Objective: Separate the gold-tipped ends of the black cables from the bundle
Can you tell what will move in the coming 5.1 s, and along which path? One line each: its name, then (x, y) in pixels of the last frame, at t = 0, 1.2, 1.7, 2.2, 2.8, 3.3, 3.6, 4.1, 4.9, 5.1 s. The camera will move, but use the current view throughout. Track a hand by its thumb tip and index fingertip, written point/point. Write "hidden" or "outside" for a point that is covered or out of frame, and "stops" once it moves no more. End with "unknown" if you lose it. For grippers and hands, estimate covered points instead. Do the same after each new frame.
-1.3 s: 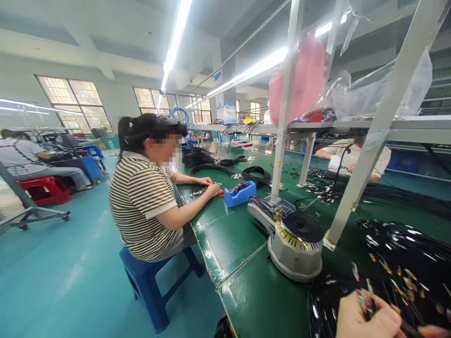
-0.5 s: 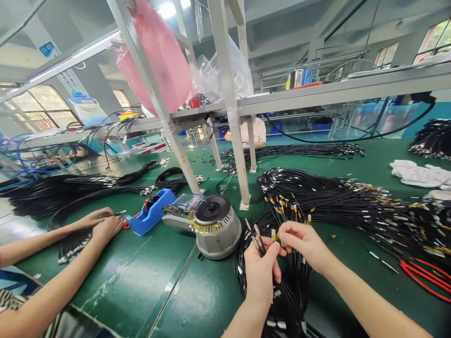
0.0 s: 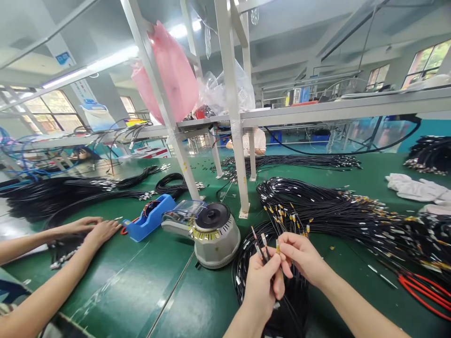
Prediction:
small bunch of black cables with metal plugs: (266, 255) (268, 253) hidden hidden (268, 262) (267, 262) (267, 264) (255, 263) (263, 268) (261, 268)
piece of yellow tape: hidden hidden (213, 234) (272, 250) (279, 252) (280, 254) (280, 255) (273, 258) (279, 254) (277, 253)
left hand: (279, 252)/(282, 260) (275, 247)/(277, 251) (263, 242)/(268, 254) unknown
right hand: (278, 243)/(281, 251) (302, 229)/(305, 228) (214, 228)/(218, 239) (270, 249)/(278, 268) (281, 252)/(293, 264) (279, 252)/(291, 266) (278, 251)/(292, 265) (277, 248)/(280, 258) (282, 245)/(281, 249) (283, 245)/(278, 247)

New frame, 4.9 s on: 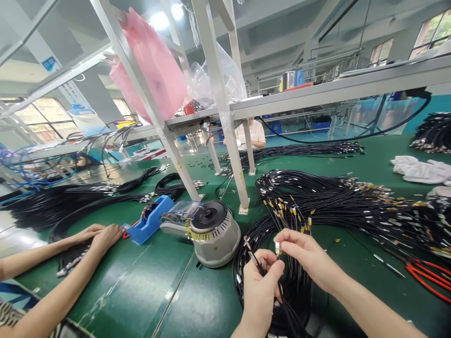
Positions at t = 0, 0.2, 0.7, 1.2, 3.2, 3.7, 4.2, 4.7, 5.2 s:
piece of yellow tape: (278, 252) (276, 251) (276, 251) (281, 261) hidden hidden hidden hidden hidden
piece of yellow tape: hidden hidden hidden hidden (227, 252) (287, 221) (269, 231) stops
left hand: (282, 259)/(276, 264) (279, 257)/(274, 264) (275, 256)/(277, 263) (281, 263)/(281, 274) (273, 257)/(273, 262) (272, 254)/(275, 264) (275, 257)/(285, 261) (271, 258)/(276, 269) (268, 258)/(276, 265)
right hand: (281, 243)/(279, 247) (281, 242)/(277, 245) (276, 246)/(280, 255) (280, 257)/(281, 260) (225, 260)/(225, 265) (285, 237)/(284, 227) (266, 242)/(268, 236) (266, 246)/(268, 245) (262, 246)/(269, 243)

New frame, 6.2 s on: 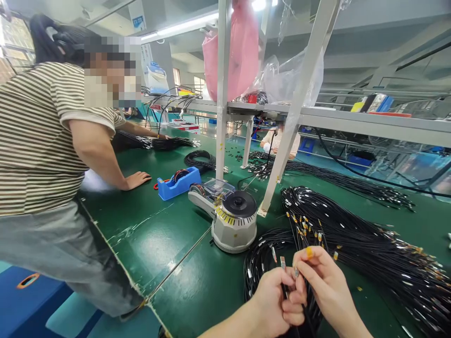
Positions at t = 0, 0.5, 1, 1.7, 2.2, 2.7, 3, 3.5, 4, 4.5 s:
small bunch of black cables with metal plugs: (285, 281) (279, 270) (277, 267) (277, 267) (272, 267) (280, 268) (281, 269) (294, 290) (285, 274) (287, 277)
looped bundle of gold-tipped black cables: (269, 251) (269, 251) (269, 251) (269, 251) (269, 251) (269, 251) (269, 251) (269, 251) (278, 250) (277, 248)
piece of yellow tape: (309, 252) (311, 247) (296, 263) (295, 264) (292, 269) (293, 266) (295, 265) (296, 269) (298, 274) (300, 278)
left hand: (293, 280)/(298, 286) (301, 269)/(294, 269) (299, 263)/(291, 266) (298, 266)/(294, 272) (289, 256)/(282, 267) (299, 270)/(287, 270) (298, 268)/(292, 275) (318, 302)/(310, 311) (301, 280)/(301, 291) (305, 285)/(299, 294)
right hand: (299, 259)/(305, 261) (303, 255)/(305, 252) (297, 263)/(302, 286) (296, 264)/(302, 286) (295, 257)/(299, 271) (298, 262)/(301, 272) (298, 259)/(299, 273) (322, 299)/(315, 299) (283, 248)/(284, 231) (292, 243)/(291, 230)

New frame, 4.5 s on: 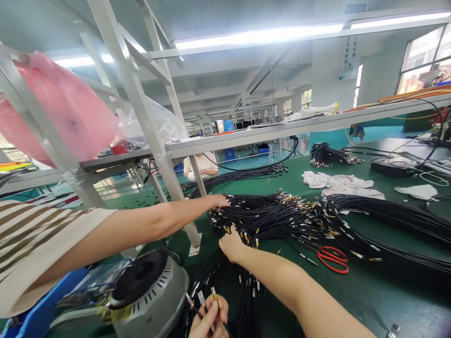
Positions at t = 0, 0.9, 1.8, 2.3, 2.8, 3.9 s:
small bunch of black cables with metal plugs: (203, 308) (208, 325) (218, 324) (221, 326) (228, 329) (203, 311)
looped bundle of gold-tipped black cables: (218, 269) (212, 263) (218, 266) (224, 264) (223, 262) (188, 280)
piece of yellow tape: (215, 296) (223, 315) (228, 321) (233, 331) (240, 332) (216, 289)
left hand: (218, 299)/(220, 311) (225, 282)/(231, 289) (203, 261)/(207, 252) (205, 246)/(203, 234) (207, 247)/(215, 245) (215, 297)/(219, 299)
right hand: (224, 255)/(220, 244) (251, 246)/(246, 242) (259, 252)/(256, 250) (268, 253)/(262, 250) (264, 251)/(260, 249) (221, 279)/(220, 284)

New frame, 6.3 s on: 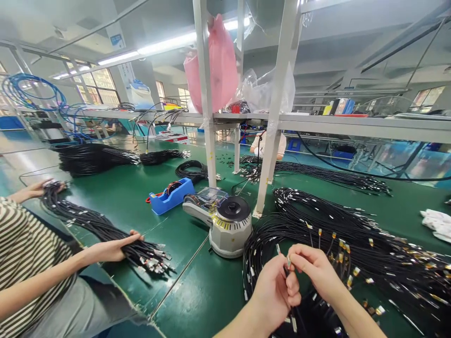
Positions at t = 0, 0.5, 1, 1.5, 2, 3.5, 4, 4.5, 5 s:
small bunch of black cables with metal plugs: (286, 267) (280, 263) (276, 261) (280, 266) (285, 269) (284, 269) (285, 269) (285, 269) (290, 272)
piece of yellow tape: hidden (239, 229) (264, 242) (296, 258) (296, 263) (292, 264) (295, 263) (295, 263) (298, 267)
left hand: (285, 255)/(291, 267) (280, 252)/(280, 260) (283, 254)/(280, 258) (292, 262)/(288, 262) (299, 268)/(294, 266) (292, 262)/(286, 264) (299, 270)/(291, 270) (295, 265)/(295, 273) (299, 268)/(297, 278)
right hand: (290, 254)/(291, 266) (242, 230)/(244, 236) (236, 228)/(232, 241) (295, 257)/(305, 279) (295, 261)/(304, 283) (300, 253)/(298, 264) (300, 262)/(302, 267) (298, 259)/(301, 270) (300, 262)/(301, 270)

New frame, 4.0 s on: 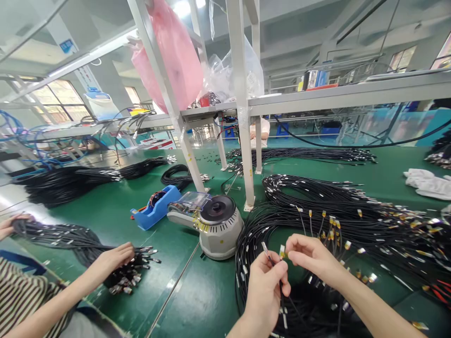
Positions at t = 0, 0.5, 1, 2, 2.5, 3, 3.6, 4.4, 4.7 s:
small bunch of black cables with metal plugs: (273, 262) (273, 262) (278, 265) (270, 257) (273, 265) (276, 274) (290, 272) stops
piece of yellow tape: hidden hidden hidden hidden (198, 230) (259, 262) (293, 261) stops
left hand: (286, 261)/(279, 262) (283, 256)/(284, 264) (286, 259)/(286, 269) (273, 247)/(275, 250) unknown
right hand: (287, 252)/(290, 256) (284, 249)/(289, 259) (286, 253)/(289, 260) (256, 227)/(258, 228) (198, 227)/(203, 235) (257, 264)/(270, 287) (293, 258)/(309, 274) (291, 257)/(306, 273) (289, 262)/(303, 280)

